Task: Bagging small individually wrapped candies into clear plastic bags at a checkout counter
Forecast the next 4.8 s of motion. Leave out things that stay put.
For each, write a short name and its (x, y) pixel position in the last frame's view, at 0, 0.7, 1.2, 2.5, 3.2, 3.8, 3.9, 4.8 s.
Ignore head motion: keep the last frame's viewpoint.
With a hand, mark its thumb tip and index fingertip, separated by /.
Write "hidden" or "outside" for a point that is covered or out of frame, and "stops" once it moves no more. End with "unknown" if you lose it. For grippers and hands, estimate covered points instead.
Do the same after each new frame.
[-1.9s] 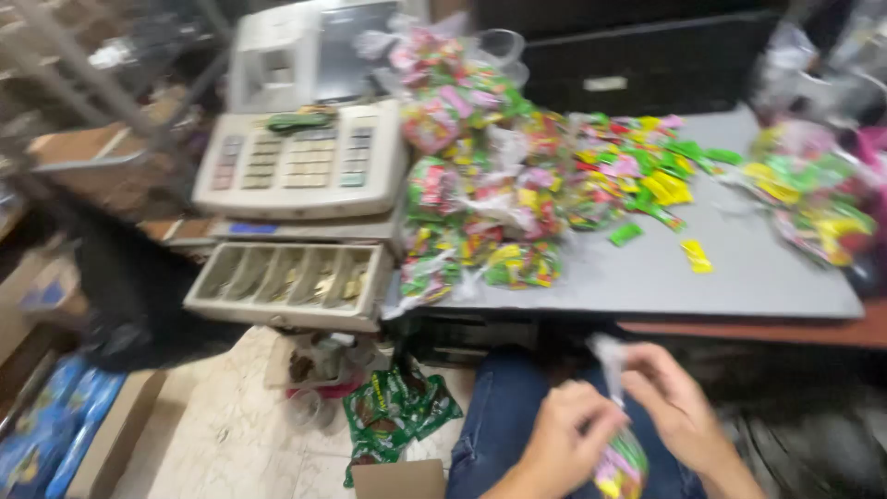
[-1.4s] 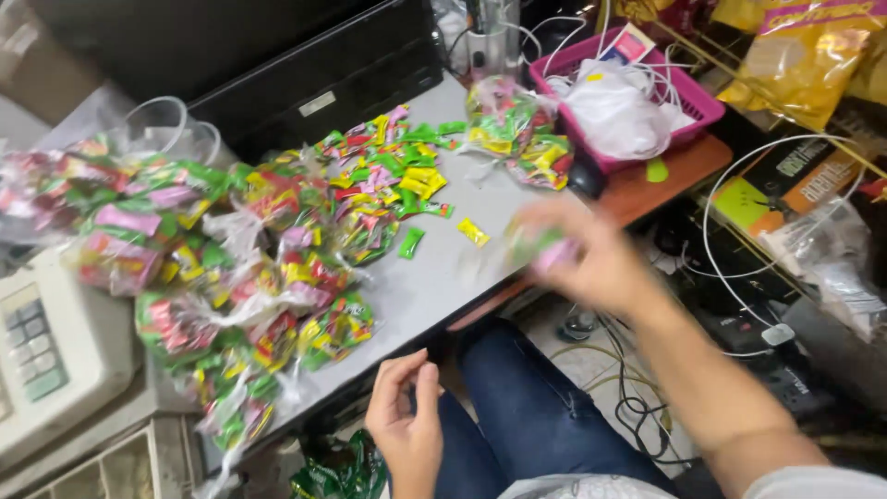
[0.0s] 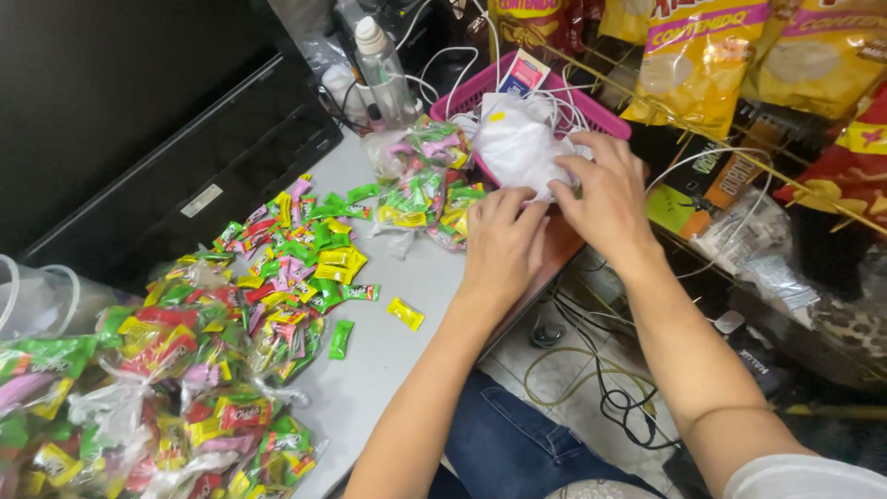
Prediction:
small clear plastic bag: hidden hidden hidden hidden hidden hidden (545, 184) (464, 439)
left hand: (547, 218)/(546, 209) (540, 210)/(550, 186) (544, 212)/(549, 185) (548, 216)/(546, 190) (544, 215)/(543, 184) (548, 219)/(546, 175) (549, 218)/(546, 183) (439, 468)/(426, 393)
right hand: (555, 186)/(558, 165) (559, 172)/(566, 173) (557, 180)/(559, 166) (547, 183)/(545, 166) (543, 175)/(547, 173) (552, 168)/(555, 170) (551, 175)/(554, 176) (482, 369)/(482, 366)

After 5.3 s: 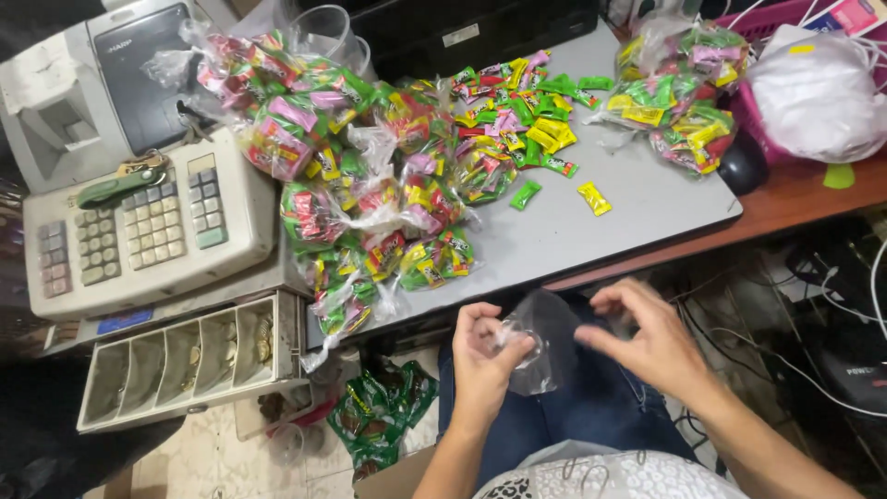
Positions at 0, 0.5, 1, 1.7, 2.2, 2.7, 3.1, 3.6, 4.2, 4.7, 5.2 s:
small clear plastic bag: (538, 344) (554, 357) (522, 340) (510, 392) (481, 375) (472, 373) (502, 368) (512, 272) (496, 183) (488, 199) (494, 194)
tied clear bag of mostly green and yellow candies: (482, 173) (482, 173) (482, 173) (513, 101) (261, 3) (298, 77) stops
red and green wrapped candies: hidden hidden hidden hidden hidden hidden hidden (500, 52) (480, 113) (481, 170) hidden
left hand: (531, 337)/(498, 315) (535, 341)/(507, 339) (496, 333)/(479, 336) (479, 372)/(502, 381) (456, 359)/(477, 357) (456, 361)/(470, 354) (485, 353)/(499, 346) (503, 246)/(506, 219) (492, 177)/(481, 142) (478, 186)/(468, 143) (472, 193)/(476, 144)
right hand: (581, 334)/(592, 309) (580, 341)/(590, 342) (549, 328)/(554, 330) (532, 69)/(535, 69) outside unknown

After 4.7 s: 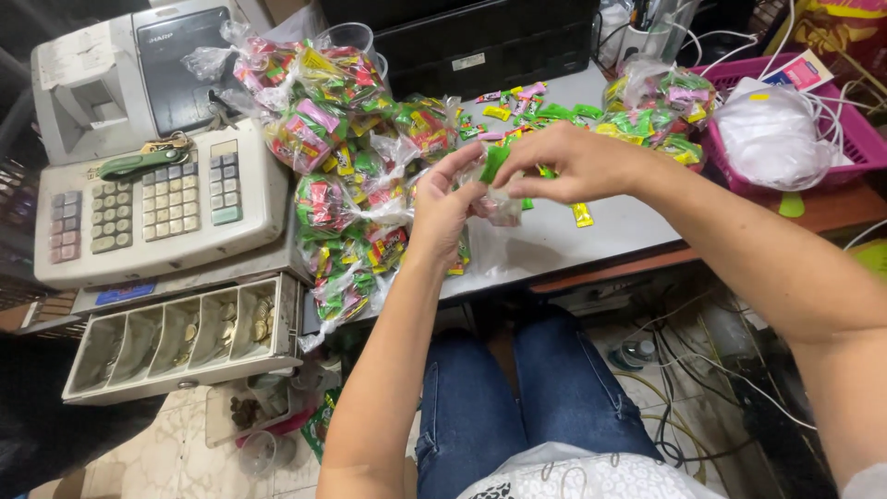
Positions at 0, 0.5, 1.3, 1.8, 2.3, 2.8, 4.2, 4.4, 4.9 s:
small clear plastic bag: (493, 197) (500, 192) (506, 204) (525, 188) (529, 191) (521, 185) (487, 189) (484, 188) (502, 193)
yellow wrapped candies: hidden hidden (566, 165) (588, 124) (521, 116) (516, 210) (481, 220) (479, 219) (498, 222)
green wrapped candies with red print: hidden hidden hidden hidden hidden hidden (534, 177) (528, 161) (511, 157)
left hand: (486, 184)/(479, 147) (481, 189)/(486, 147) (511, 186)/(509, 141) (511, 178)/(515, 132) (519, 174)/(519, 133) (517, 170)/(514, 125) (487, 183)/(478, 137) (481, 181)/(470, 136) (499, 183)/(488, 136)
right hand: (505, 186)/(496, 184) (562, 169)/(558, 153) (552, 154)/(558, 129) (577, 142)/(587, 132) (525, 140)/(519, 141) (548, 187)/(559, 154) (530, 196)/(528, 155) (542, 164)/(536, 168) (502, 120)/(503, 92)

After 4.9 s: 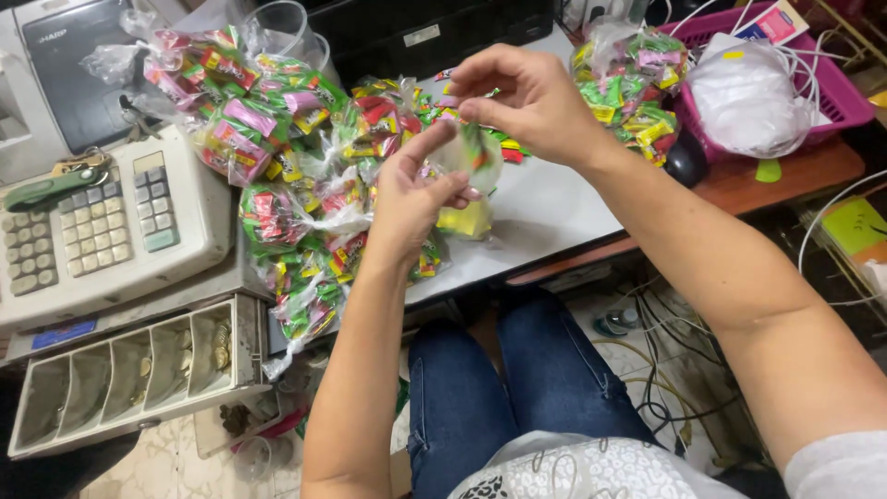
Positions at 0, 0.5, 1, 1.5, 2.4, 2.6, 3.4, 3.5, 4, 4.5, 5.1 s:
small clear plastic bag: (467, 187) (459, 186) (462, 190) (468, 199) (446, 199) (444, 199) (443, 200) (441, 198) (441, 202) (453, 203) (459, 214)
red and yellow wrapped candies: hidden (499, 134) (485, 106) (471, 143) hidden hidden hidden hidden hidden hidden hidden
bright green wrapped candies: hidden hidden hidden hidden hidden (494, 186) (488, 181) (486, 182) (481, 192) (487, 127) (468, 200)
left hand: (463, 178)/(447, 125) (446, 180)/(429, 131) (459, 184)/(444, 132) (467, 184)/(449, 131) (424, 198)/(408, 146) (428, 200)/(413, 145) (423, 199)/(405, 148) (422, 199)/(405, 149) (419, 201)/(402, 150) (449, 200)/(433, 146) (460, 196)/(444, 138)
right hand: (459, 107)/(458, 75) (513, 142)/(506, 135) (498, 123)/(492, 101) (474, 149)/(456, 143) (491, 140)/(476, 137) (501, 127)/(490, 116) (503, 182)/(481, 176) (503, 178)/(485, 168) (477, 200)/(470, 194) (461, 155)/(467, 139) (469, 167)/(419, 157)

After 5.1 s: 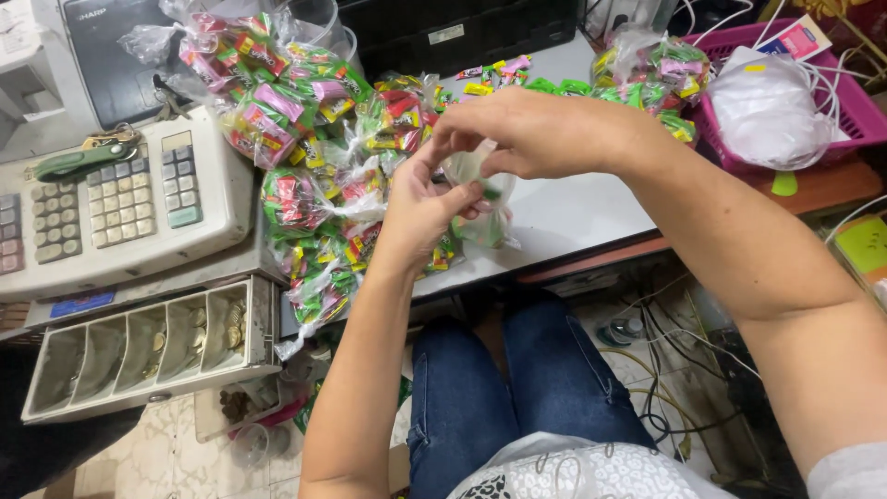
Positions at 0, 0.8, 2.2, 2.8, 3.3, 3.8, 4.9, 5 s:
bright green wrapped candies: (488, 191) (471, 206) (466, 204) (466, 205) (464, 204) hidden hidden hidden
pink wrapped candy: hidden hidden (503, 90) (461, 115) hidden hidden hidden hidden
green and orange wrapped candies: hidden hidden hidden hidden hidden hidden (526, 86) (496, 116)
left hand: (481, 187)/(467, 130) (458, 197)/(445, 145) (456, 193)/(444, 140) (456, 190)/(443, 137) (453, 193)/(436, 139) (457, 192)/(440, 140) (481, 194)/(468, 142) (482, 193)/(468, 141)
right hand: (491, 158)/(443, 145) (520, 125)/(510, 113) (498, 95)/(496, 84) (463, 123)/(443, 84) (501, 148)/(493, 140) (469, 152)/(448, 117) (521, 99)/(523, 87) (495, 120)/(500, 111)

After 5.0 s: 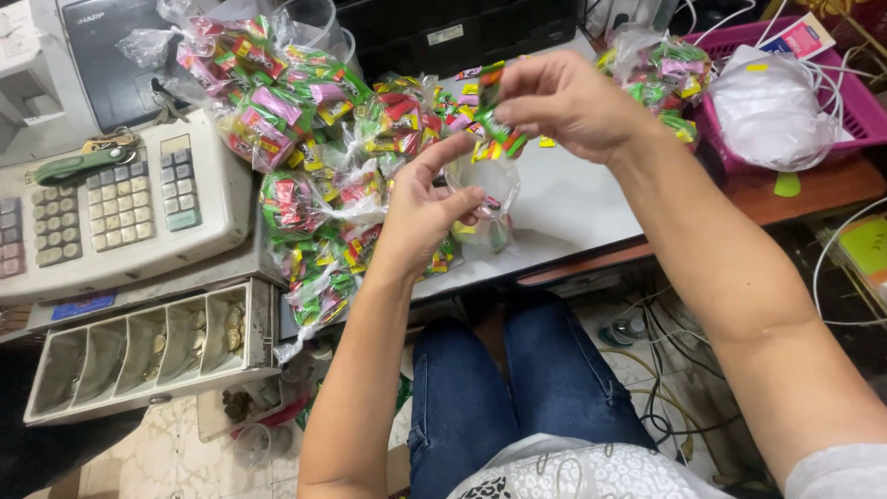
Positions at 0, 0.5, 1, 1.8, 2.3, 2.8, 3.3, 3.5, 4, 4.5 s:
small clear plastic bag: (484, 202) (477, 205) (496, 206) (436, 293) (456, 339) (470, 345) (503, 357) (525, 405) (518, 382) (511, 370)
green and orange wrapped candies: (496, 114) (468, 167) hidden hidden hidden hidden hidden hidden hidden hidden
left hand: (482, 191)/(469, 140) (470, 189)/(461, 141) (445, 177)/(463, 149) (460, 299)/(489, 318) (467, 347)/(477, 354) (482, 373)/(499, 383) (483, 369)/(487, 377) (504, 375)/(514, 366) (499, 366)/(513, 345) (510, 369)/(505, 374)
right hand: (495, 118)/(500, 109) (483, 166)/(476, 164) (494, 198)/(491, 162) (566, 335)/(576, 357) (537, 373)/(550, 391) (539, 361)/(527, 351) (523, 378)/(511, 377) (523, 368)/(519, 375) (512, 363)/(521, 349) (517, 369)/(519, 361)

